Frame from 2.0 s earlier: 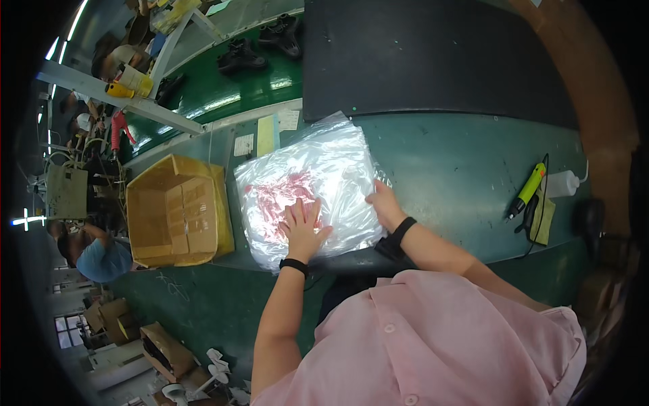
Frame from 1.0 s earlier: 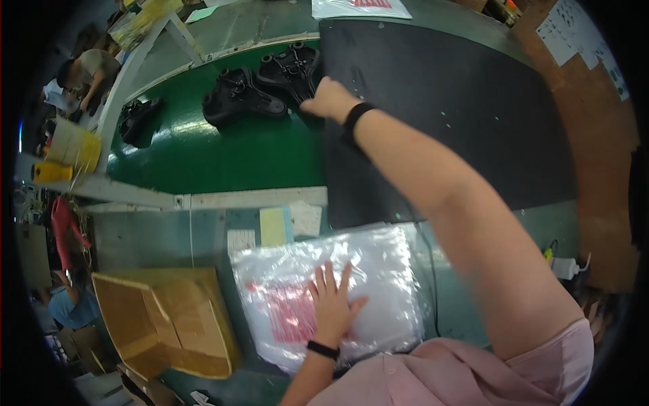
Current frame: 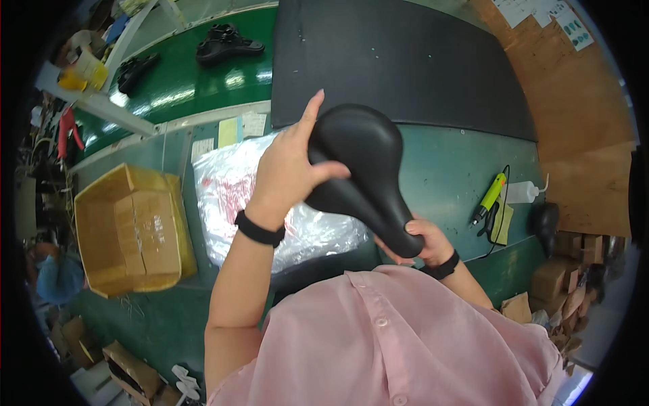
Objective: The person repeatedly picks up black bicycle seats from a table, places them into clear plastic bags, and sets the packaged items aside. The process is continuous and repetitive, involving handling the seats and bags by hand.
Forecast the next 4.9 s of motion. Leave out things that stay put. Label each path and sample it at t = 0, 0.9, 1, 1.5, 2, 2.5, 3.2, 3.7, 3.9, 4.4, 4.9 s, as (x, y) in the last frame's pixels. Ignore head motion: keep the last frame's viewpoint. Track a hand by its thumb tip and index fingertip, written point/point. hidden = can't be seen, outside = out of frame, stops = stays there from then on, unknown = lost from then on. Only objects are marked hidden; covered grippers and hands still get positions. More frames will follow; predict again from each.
black bicycle seat: (360, 171) (394, 178) (388, 178) (340, 154) (306, 206) (355, 134) (461, 24) stops
black bicycle seat: (226, 47) (226, 47) (226, 47) (226, 47) (226, 47) (226, 47) (231, 34) (353, 56) (419, 116) (419, 187) (383, 164)
clear plastic bag with red print: (274, 205) (278, 201) (278, 202) (277, 204) (271, 201) (361, 143) (459, 24) stops
left hand: (337, 165)/(313, 100) (312, 197)/(307, 205) (313, 198)/(309, 206) (238, 207)/(241, 205) (266, 207)/(269, 197) (414, 238)/(428, 213) (332, 218)/(335, 198) (306, 195)/(303, 187) (330, 200)/(310, 186) (321, 197)/(320, 196) (334, 203)/(325, 202)
right hand: (412, 224)/(381, 223) (403, 220)/(393, 209) (397, 220)/(386, 209) (346, 192)/(349, 173) (347, 220)/(339, 199) (363, 160)/(366, 147) (248, 53)/(259, 38) (402, 90)/(356, 104) (449, 158)/(404, 161) (418, 219)/(427, 203) (388, 204)/(390, 182)

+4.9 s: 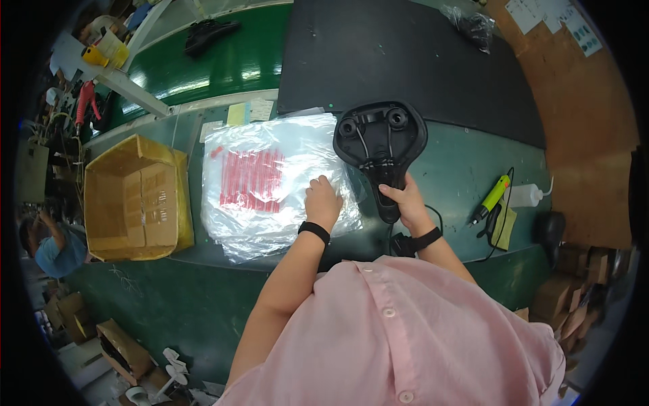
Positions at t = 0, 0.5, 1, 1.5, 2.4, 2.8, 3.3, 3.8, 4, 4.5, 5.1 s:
black bicycle seat: (380, 150) (351, 156) (327, 145) (291, 184) (440, 83) (472, 34) stops
black bicycle seat: (208, 36) (208, 36) (208, 36) (208, 36) (208, 36) (244, 19) (246, 27) (342, 130) (407, 171) (410, 191) (297, 152)
clear plastic bag with red print: (276, 185) (278, 182) (278, 182) (285, 177) (438, 95) (473, 33) stops
left hand: (333, 188)/(324, 187) (319, 186)/(317, 188) (245, 186)/(241, 193) (247, 174)/(254, 173) (295, 179)/(288, 152) (257, 214)/(242, 197) (255, 200)/(238, 182) (343, 146)/(318, 82) (338, 165)/(313, 145) (318, 182)/(309, 191) (272, 187)/(276, 189)
right hand: (383, 189)/(387, 169) (364, 195)/(355, 181) (333, 177)/(336, 162) (337, 197)/(330, 173) (421, 88)/(424, 85) (282, 23)/(280, 2) (287, 46)/(273, 64) (401, 184)/(365, 199) (413, 209)/(421, 192) (409, 213)/(405, 209) (313, 180)/(316, 171)

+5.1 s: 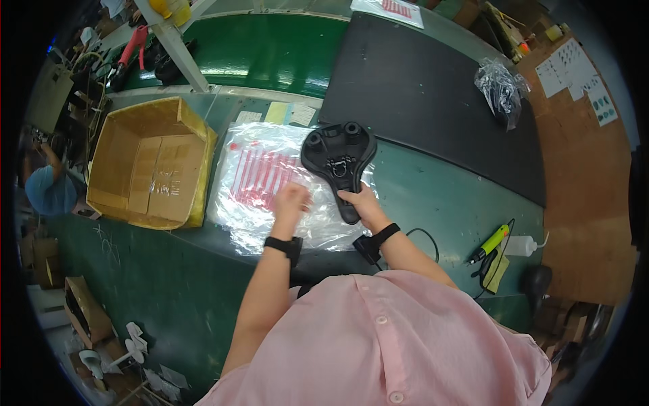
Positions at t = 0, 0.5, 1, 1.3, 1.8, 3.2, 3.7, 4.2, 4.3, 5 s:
black bicycle seat: (340, 162) (326, 184) (335, 173) (391, 154) (474, 82) stops
black bicycle seat: hidden hidden hidden (194, 55) (194, 55) (393, 182) (434, 208) (428, 215) stops
clear plastic bag with red print: (292, 188) (289, 189) (337, 171) (393, 164) (473, 80) stops
left hand: (299, 190)/(301, 193) (275, 182)/(282, 177) (375, 261)/(388, 251) (416, 280)/(427, 276) (251, 54)/(244, 56) (394, 200)/(405, 124) (350, 200)/(335, 184) (324, 199)/(324, 203) (316, 193)/(318, 196) (335, 197)/(333, 200)
right hand: (339, 193)/(342, 185) (363, 215)/(365, 190) (350, 214)/(351, 202) (400, 175)/(398, 171) (380, 106)/(389, 91) (427, 220)/(392, 217) (429, 245)/(453, 215) (415, 241)/(421, 232) (416, 239)/(415, 234) (423, 236)/(418, 231)

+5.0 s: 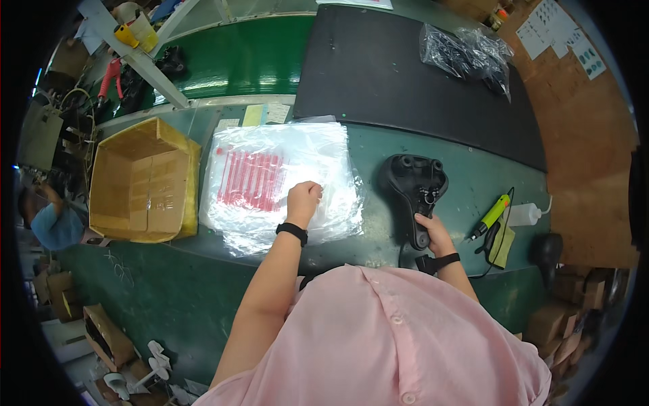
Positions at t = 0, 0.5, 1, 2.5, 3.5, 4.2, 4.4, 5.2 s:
black bicycle seat: (416, 190) (323, 158) (326, 169) (351, 158) (507, 98) stops
black bicycle seat: (170, 62) (170, 62) (170, 62) (170, 62) (204, 54) (374, 98) (410, 175) (360, 167)
clear plastic bag with red print: (281, 185) (276, 185) (273, 185) (366, 178) (509, 99) stops
left hand: (320, 188)/(319, 191) (321, 204)/(313, 202) (310, 211)/(307, 209) (423, 263)/(436, 240) (339, 213)/(341, 203) (329, 207)/(316, 189) (324, 201)/(314, 186) (313, 190)/(313, 190)
right hand: (416, 216)/(412, 212) (329, 189)/(326, 182) (337, 202)/(331, 196) (361, 188)/(372, 172) (219, 68)/(229, 55) (406, 177)/(417, 160) (413, 225)/(434, 203) (371, 211)/(367, 187)

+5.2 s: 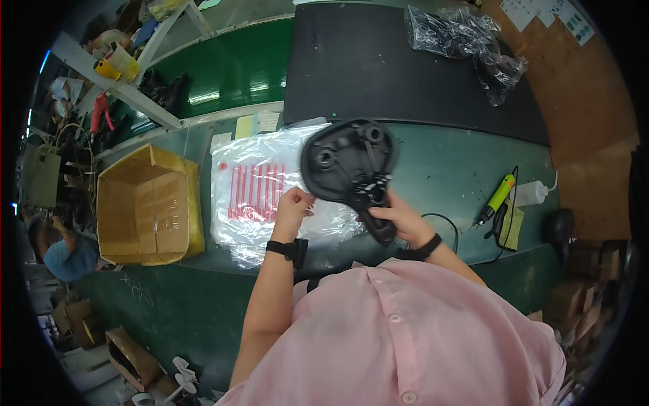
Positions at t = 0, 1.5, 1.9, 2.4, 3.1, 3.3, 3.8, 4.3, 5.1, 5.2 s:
black bicycle seat: (351, 170) (470, 46) (470, 46) (470, 46) hidden hidden hidden hidden hidden hidden
black bicycle seat: (136, 117) (136, 117) (179, 93) (229, 61) (396, 156) (400, 157) (402, 152) (394, 149) (361, 159) (364, 159)
clear plastic bag with red print: (284, 193) (471, 45) (471, 45) (471, 45) hidden hidden hidden hidden hidden hidden
left hand: (313, 194)/(313, 194) (327, 232)/(330, 207) (340, 239)/(340, 216) (322, 225)/(328, 208) (328, 202)/(323, 193) (322, 201)/(317, 192) (326, 205)/(319, 203) (319, 201)/(316, 207) (316, 200)/(315, 202) (313, 198)/(314, 201)
right hand: (372, 210)/(366, 185) (249, 65)/(238, 52) (205, 83)/(196, 73) (270, 67)/(258, 88) (397, 182)/(402, 179) (392, 179)/(386, 184) (409, 170)/(390, 175) (399, 189)/(385, 180) (372, 164)/(351, 177) (376, 163)/(355, 176)

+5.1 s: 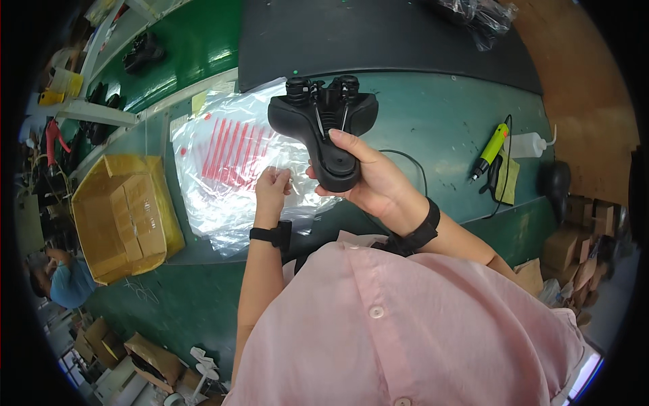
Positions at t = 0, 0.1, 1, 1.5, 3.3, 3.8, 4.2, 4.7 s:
black bicycle seat: (324, 124) (329, 124) (358, 128) (303, 150) (284, 143) (294, 136) (314, 107) (280, 153)
clear plastic bag with red print: (251, 162) (251, 162) (250, 162) (249, 161) (246, 164) (255, 166) (253, 164) (266, 149)
left hand: (287, 172)/(287, 173) (284, 170)/(285, 172) (274, 162)/(280, 166) (271, 165)/(275, 162) (291, 190)/(284, 196) (227, 189)/(228, 195) (238, 182)/(247, 183) (302, 208)/(307, 194)
right hand: (337, 130)/(315, 148) (342, 128)/(320, 146) (357, 139)/(340, 149) (344, 195)/(333, 161) (320, 183)/(303, 167) (320, 173)/(312, 160) (352, 168)/(346, 125) (335, 187)/(320, 167)

